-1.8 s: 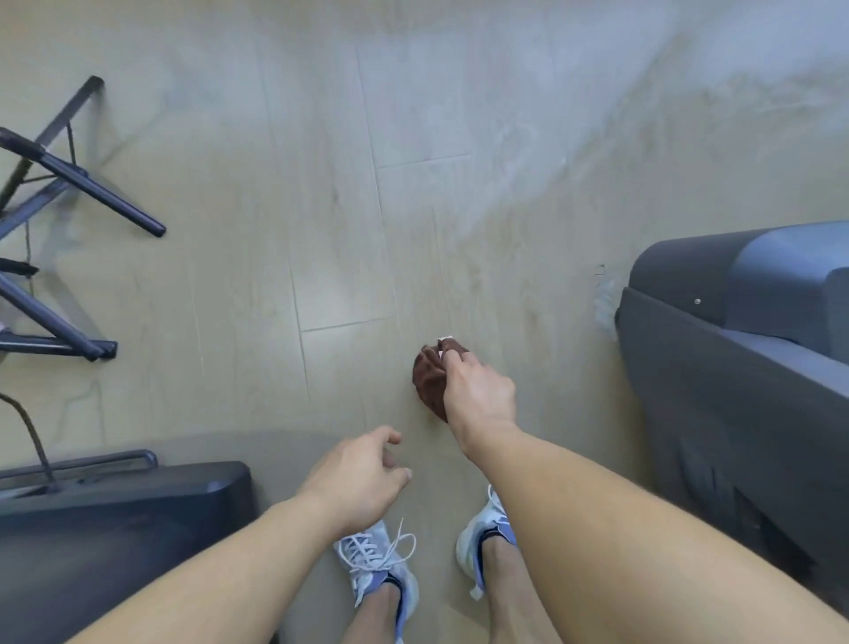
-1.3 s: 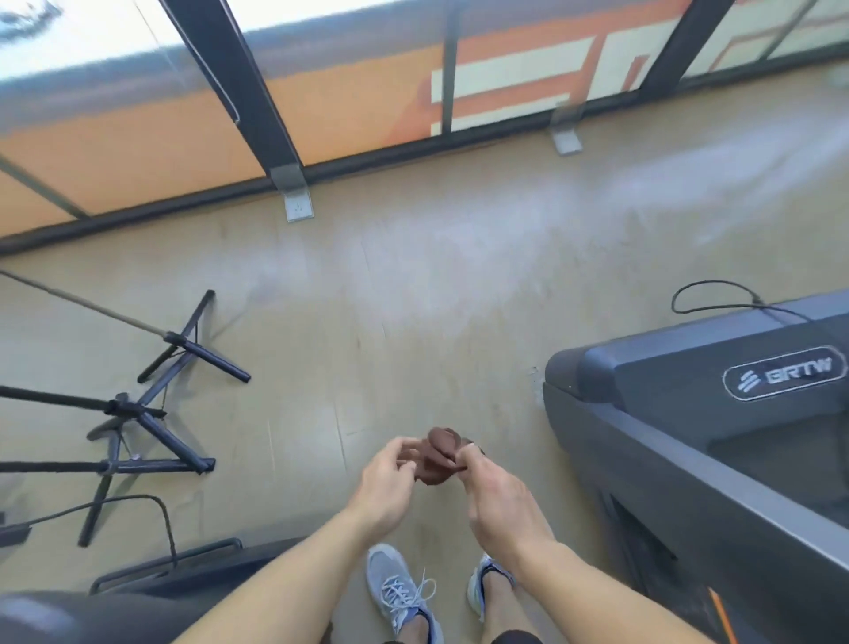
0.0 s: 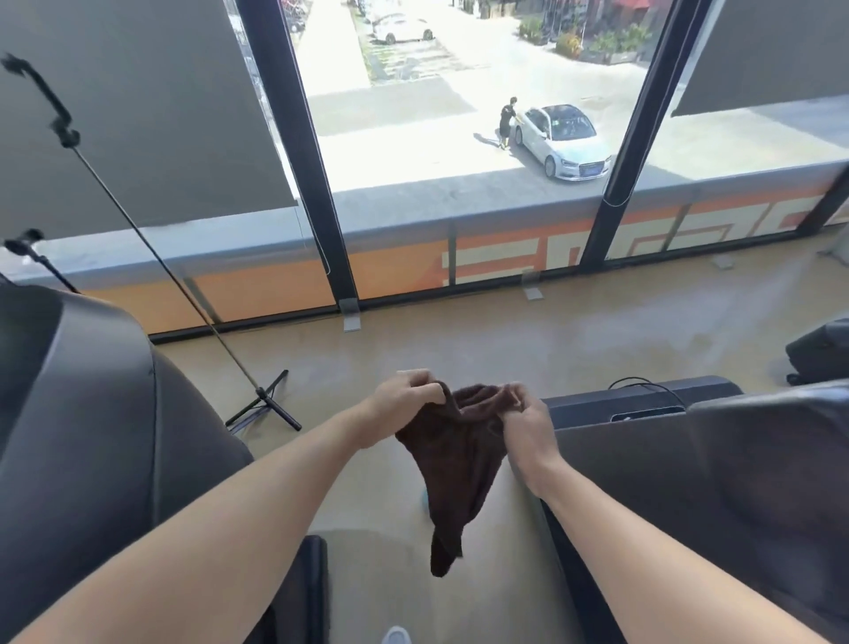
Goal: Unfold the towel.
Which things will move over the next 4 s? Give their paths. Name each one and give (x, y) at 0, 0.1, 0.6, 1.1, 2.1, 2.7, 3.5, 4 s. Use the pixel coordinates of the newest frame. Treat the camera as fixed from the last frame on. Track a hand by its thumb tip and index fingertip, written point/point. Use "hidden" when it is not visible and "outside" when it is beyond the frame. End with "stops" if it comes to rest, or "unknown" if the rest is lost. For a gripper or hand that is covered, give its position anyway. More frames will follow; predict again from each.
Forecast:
brown towel: (458, 458) (457, 459) (453, 438) (401, 382) (453, 517) (434, 490) (437, 473) (421, 462)
left hand: (445, 396)/(442, 404) (449, 444)/(449, 423) (426, 355)/(431, 383) (394, 195)/(408, 222) (446, 432)/(444, 435) (446, 424)/(457, 435) (465, 408)/(461, 417) (387, 379)/(386, 391)
right hand: (497, 407)/(483, 403) (474, 394)/(469, 402) (447, 387)/(461, 407) (447, 520)/(443, 504) (452, 463)/(449, 446) (459, 422)/(457, 427) (450, 467)/(461, 465) (502, 492)/(504, 489)

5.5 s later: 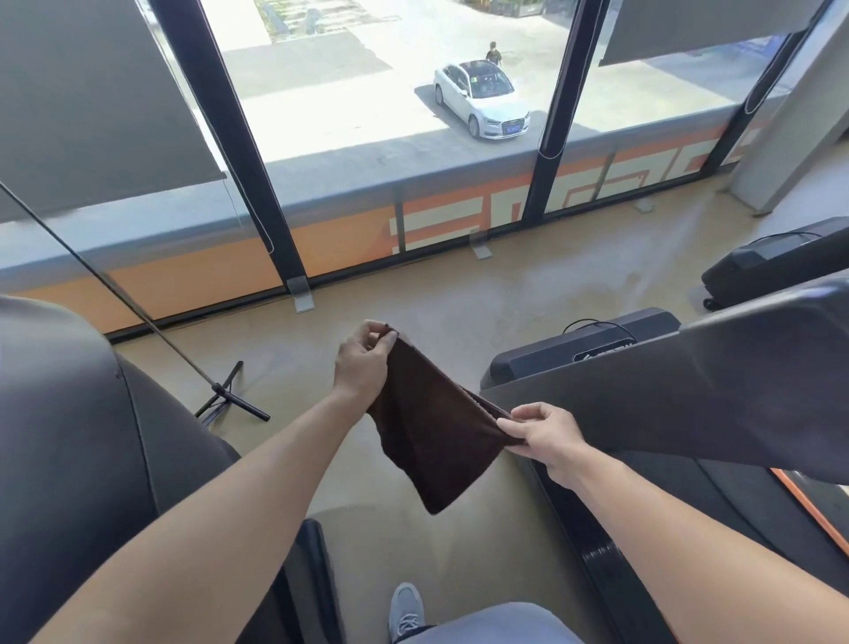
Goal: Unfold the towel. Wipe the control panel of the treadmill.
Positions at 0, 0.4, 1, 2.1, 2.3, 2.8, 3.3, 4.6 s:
brown towel: (432, 422) (428, 412) (437, 440) (474, 454) (485, 453) (554, 524) outside outside
left hand: (389, 330)/(392, 334) (374, 343)/(375, 345) (372, 352)/(373, 360) (466, 416)/(479, 417) (451, 422)/(466, 396) (518, 478)/(525, 489) (647, 617)/(645, 623) outside
right hand: (495, 429)/(510, 425) (530, 446)/(522, 436) (511, 413)/(515, 429) (484, 428)/(471, 418) (507, 432)/(493, 432) (584, 510)/(562, 496) outside/(749, 640) outside

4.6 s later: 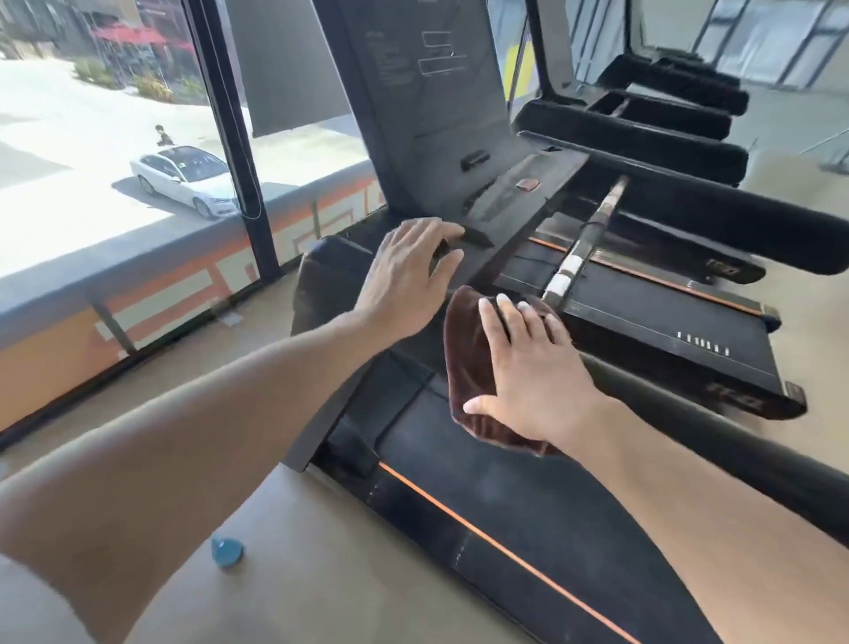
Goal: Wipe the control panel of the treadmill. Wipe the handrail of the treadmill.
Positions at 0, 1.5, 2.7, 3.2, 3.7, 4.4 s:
brown towel: (475, 365) (394, 264) (370, 274) (411, 297) (726, 482) (685, 455)
left hand: (452, 250)/(454, 232) (389, 165)/(383, 202) (389, 161)/(398, 216) (440, 187)/(432, 236) (591, 308)/(581, 321) outside/(811, 348)
right hand: (461, 397)/(489, 298) (387, 236)/(402, 217) (336, 320)/(369, 253) (391, 325)/(425, 274) (657, 493)/(779, 444) (666, 480)/(702, 393)

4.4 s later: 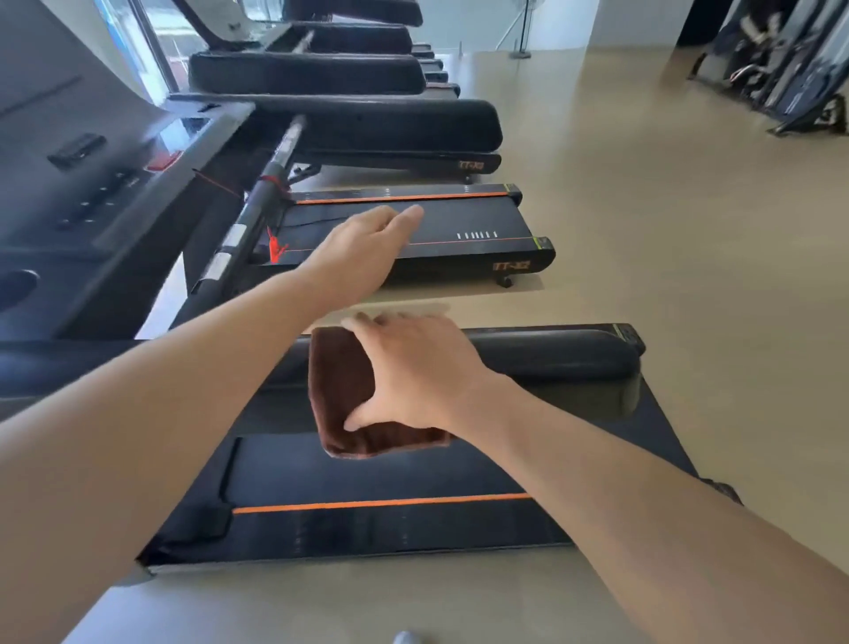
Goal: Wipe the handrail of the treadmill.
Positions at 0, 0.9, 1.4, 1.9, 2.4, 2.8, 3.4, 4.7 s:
brown towel: (352, 388) (572, 382) (459, 399) (362, 382) (364, 364) (266, 348) outside outside
left hand: (415, 203)/(414, 238) (396, 225)/(381, 238) (260, 390)/(251, 393) (258, 367)/(202, 400) (349, 343)/(306, 440) (365, 391)/(355, 470) (33, 369)/outside (47, 422)/(64, 456)
right hand: (339, 423)/(349, 322) (585, 399)/(535, 324) (431, 400)/(368, 317) (322, 399)/(292, 367) (359, 380)/(297, 334) (348, 385)/(261, 399) outside outside

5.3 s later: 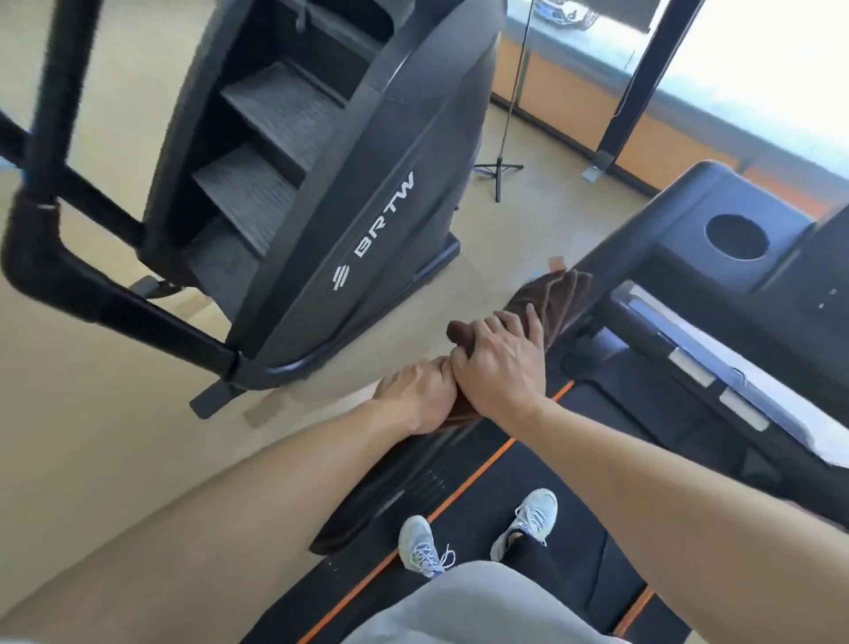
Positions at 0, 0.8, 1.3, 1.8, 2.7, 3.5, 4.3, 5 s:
brown towel: (531, 312) (311, 509) (510, 362) (761, 308) (626, 355) (772, 469) (618, 312) (706, 414)
left hand: (449, 359)/(452, 378) (285, 444)/(314, 471) (508, 327)/(489, 307) (786, 227)/(736, 195) (604, 255)/(561, 254) (632, 293)/(618, 243) (616, 269)/(617, 243) (621, 280)/(615, 246)
right hand: (463, 343)/(470, 350) (306, 540)/(301, 505) (531, 431)/(501, 398) (669, 398)/(706, 331) (614, 337)/(622, 330) (761, 473)/(762, 439) (610, 308)/(622, 302) (687, 404)/(695, 406)

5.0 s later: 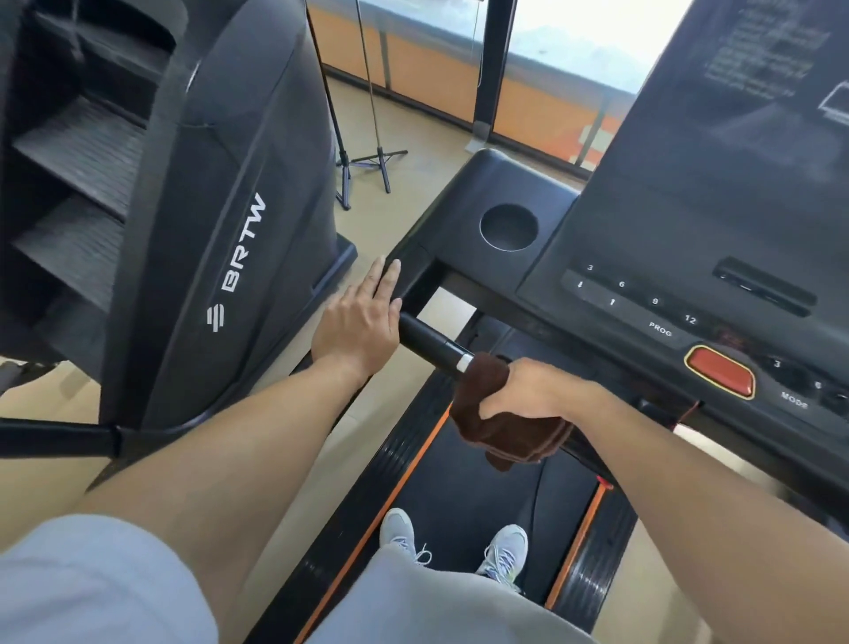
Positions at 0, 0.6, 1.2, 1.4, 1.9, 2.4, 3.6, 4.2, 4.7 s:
brown towel: (501, 414) (411, 331) (494, 386) (553, 427) (582, 455) (602, 475) outside (738, 601) (706, 544)
left hand: (398, 300)/(392, 263) (394, 296)/(393, 259) (405, 315)/(399, 268) (527, 355)/(530, 333) (609, 405)/(540, 397) (596, 401)/(567, 403) outside (681, 469)/(732, 444) (697, 453)/(684, 459)
right hand: (478, 411)/(497, 406) (404, 327)/(424, 329) (502, 411)/(513, 386) (572, 455)/(580, 421) (585, 491)/(610, 425) (635, 452)/(621, 415) outside (700, 550)/(720, 514) (687, 537)/(709, 521)

